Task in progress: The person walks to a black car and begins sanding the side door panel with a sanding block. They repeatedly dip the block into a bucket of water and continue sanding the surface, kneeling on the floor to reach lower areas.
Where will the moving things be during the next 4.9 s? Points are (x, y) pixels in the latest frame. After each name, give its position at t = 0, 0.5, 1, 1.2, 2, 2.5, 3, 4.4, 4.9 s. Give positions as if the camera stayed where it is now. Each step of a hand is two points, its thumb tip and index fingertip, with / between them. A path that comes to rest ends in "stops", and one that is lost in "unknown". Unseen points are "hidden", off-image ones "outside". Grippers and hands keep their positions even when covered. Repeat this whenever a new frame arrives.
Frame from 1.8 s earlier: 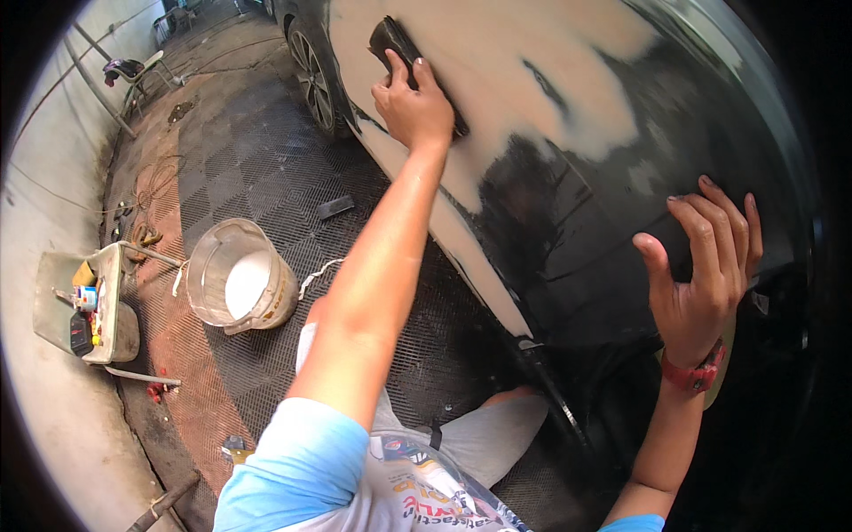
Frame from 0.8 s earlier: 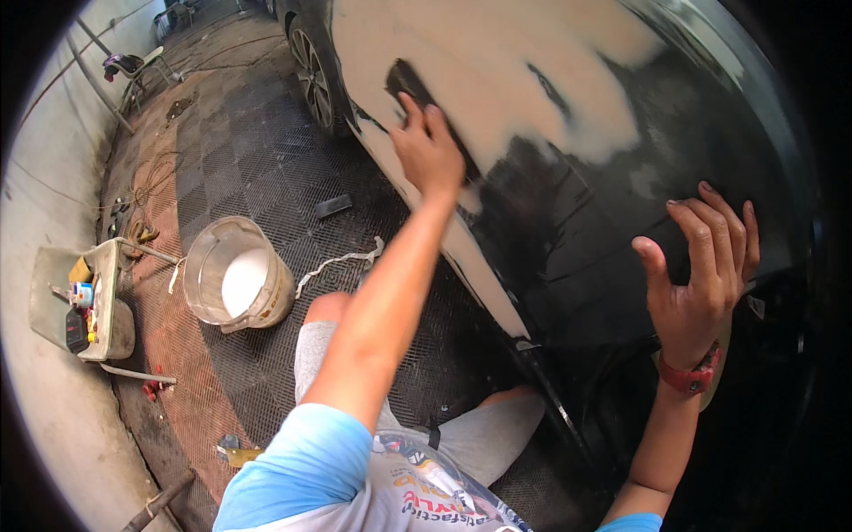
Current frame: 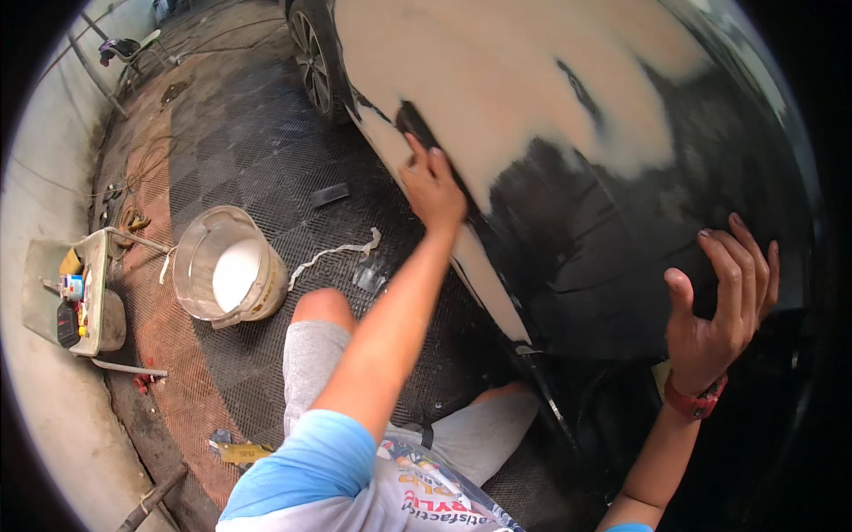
long black sanding block: (437, 161) (422, 152) (424, 92) (469, 96) (424, 68) (424, 122) (433, 153) (416, 93) (397, 51)
left hand: (441, 153)/(410, 139) (427, 141)/(400, 132) (435, 84)/(401, 64) (488, 95)/(445, 67) (441, 55)/(405, 39) (434, 115)/(403, 97) (441, 147)/(411, 129) (432, 79)/(398, 62) (407, 29)/(380, 21)

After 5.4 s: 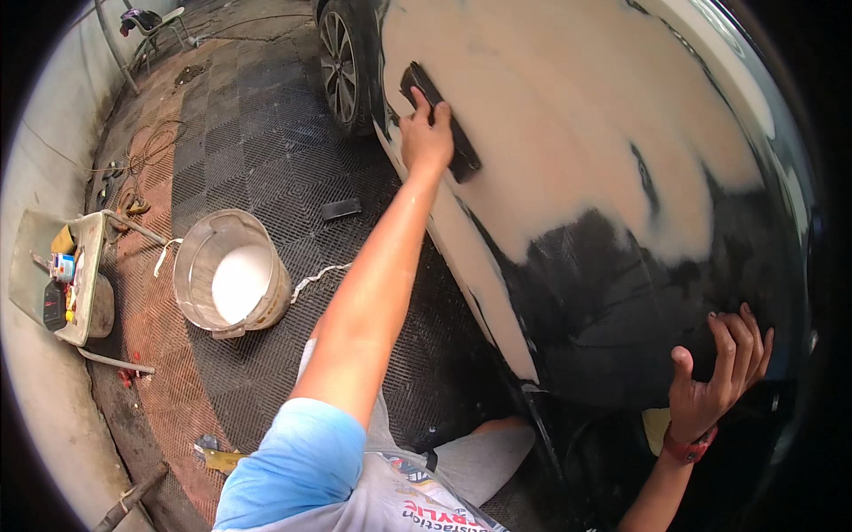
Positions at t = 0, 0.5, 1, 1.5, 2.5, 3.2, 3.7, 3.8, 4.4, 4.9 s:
long black sanding block: (441, 121) (468, 187) (476, 213) (438, 341) (414, 388) (413, 377) (409, 380) (404, 387) (416, 375) (416, 384)
left hand: (458, 113)/(425, 95) (482, 182)/(449, 159) (487, 204)/(457, 182) (441, 350)/(428, 310) (584, 261)/(553, 214) (544, 138)/(506, 117) (610, 269)/(554, 211) (610, 288)/(558, 230) (472, 156)/(458, 145) (543, 305)/(505, 262)
right hand: (671, 348)/(715, 316) (671, 339)/(713, 312) (672, 341)/(716, 317) (432, 392)/(454, 359) (416, 374)/(418, 372) (416, 371)/(417, 370) (412, 369)/(412, 367) (410, 368)/(409, 366) (420, 372)/(421, 369) (413, 372)/(413, 365)

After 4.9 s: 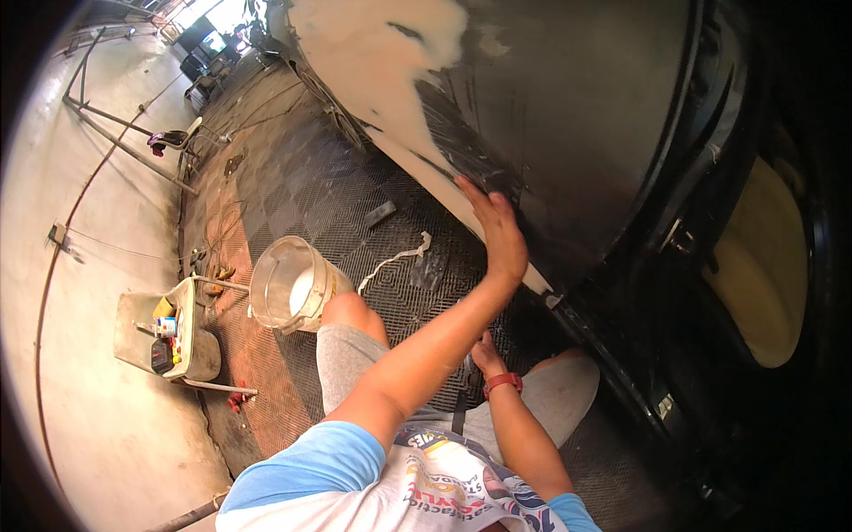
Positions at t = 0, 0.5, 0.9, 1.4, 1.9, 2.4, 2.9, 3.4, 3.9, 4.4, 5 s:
long black sanding block: (477, 340) (473, 308) (358, 245) (323, 277) (294, 249) (253, 206) (390, 75) (402, 84) (402, 111) (421, 144) (429, 145)
left hand: (496, 192)/(465, 175) (474, 305)/(469, 306) (346, 235)/(354, 241) (316, 291)/(315, 282) (339, 312)/(339, 305) (259, 215)/(263, 205) (382, 55)/(354, 61) (403, 77)/(375, 70) (405, 101)/(381, 100) (417, 130)/(408, 134) (429, 133)/(415, 130)
right hand: (466, 327)/(474, 324) (469, 323)/(486, 309) (417, 250)/(421, 187) unknown

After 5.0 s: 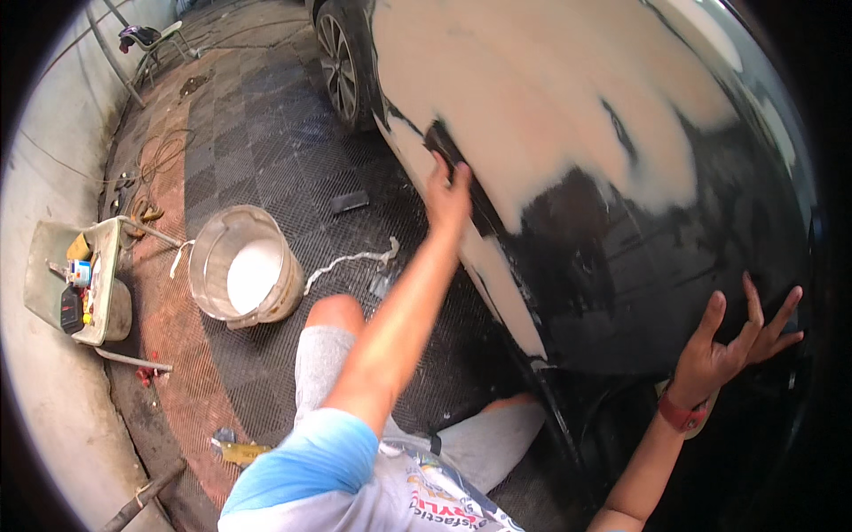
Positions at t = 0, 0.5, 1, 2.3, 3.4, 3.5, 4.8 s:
long black sanding block: (459, 178) (454, 128) (454, 86) (470, 184) (466, 136) (485, 146) (461, 104)
left hand: (469, 168)/(446, 153) (469, 119)/(436, 102) (467, 64)/(434, 58) (483, 174)/(452, 156) (469, 118)/(433, 101) (496, 134)/(455, 108) (474, 91)/(433, 73)
right hand: (721, 286)/(745, 272) (727, 289)/(749, 276) (728, 291)/(750, 276) (732, 295)/(758, 283) (724, 286)/(747, 272) stops

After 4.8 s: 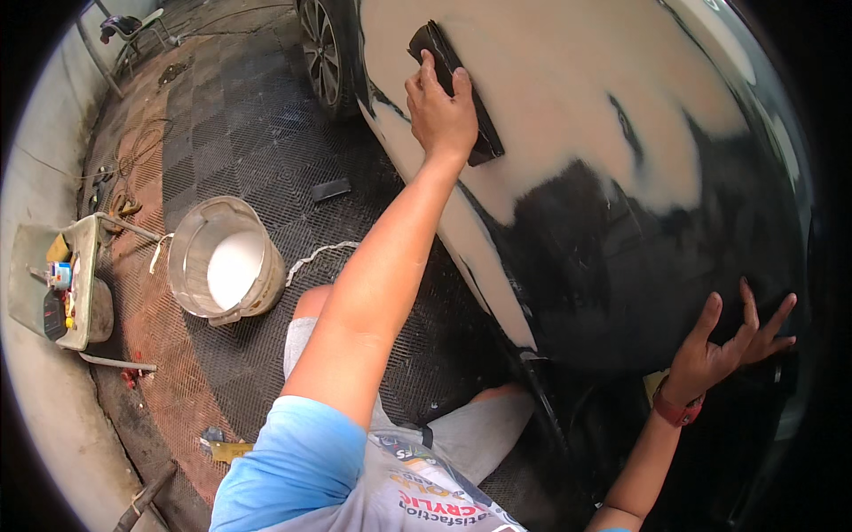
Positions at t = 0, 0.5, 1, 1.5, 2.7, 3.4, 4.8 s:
long black sanding block: (457, 93) (440, 111) (438, 141) (431, 142) (509, 142) (438, 142) (472, 223)
left hand: (472, 80)/(428, 61) (449, 96)/(413, 88) (438, 124)/(407, 117) (438, 127)/(405, 116) (519, 134)/(471, 88) (448, 133)/(411, 120) (477, 216)/(441, 192)

